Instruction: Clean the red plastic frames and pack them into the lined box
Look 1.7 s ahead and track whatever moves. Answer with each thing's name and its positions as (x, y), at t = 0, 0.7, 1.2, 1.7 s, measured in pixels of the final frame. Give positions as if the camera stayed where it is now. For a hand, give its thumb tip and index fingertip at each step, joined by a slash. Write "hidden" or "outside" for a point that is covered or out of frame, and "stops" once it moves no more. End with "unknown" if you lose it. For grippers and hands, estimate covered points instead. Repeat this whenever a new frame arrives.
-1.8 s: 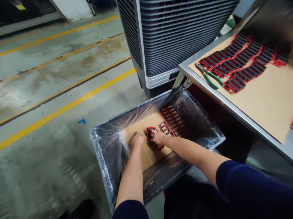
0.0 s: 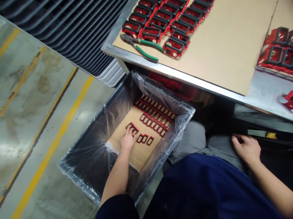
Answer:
bunch of red and black plastic frames: (136, 133) (135, 114) stops
left hand: (135, 135)/(132, 128) (138, 113)/(134, 111) (138, 112)/(132, 109) (135, 113)/(130, 111)

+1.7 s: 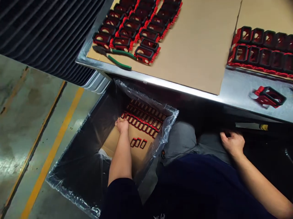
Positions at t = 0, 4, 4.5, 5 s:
bunch of red and black plastic frames: hidden (276, 157) (201, 145) (131, 134)
right hand: (222, 132)/(223, 132) (274, 155)/(276, 155) unknown

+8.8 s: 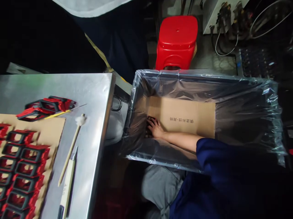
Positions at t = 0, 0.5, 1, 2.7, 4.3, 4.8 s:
bunch of red and black plastic frames: (150, 127) (162, 120) hidden outside outside outside
right hand: (149, 136)/(147, 128) (162, 124)/(162, 120) unknown

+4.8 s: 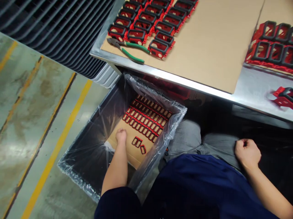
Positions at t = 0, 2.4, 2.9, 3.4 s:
right hand: (240, 141)/(239, 141) (239, 143)/(235, 142) (289, 203)/outside (277, 218)/(270, 209)

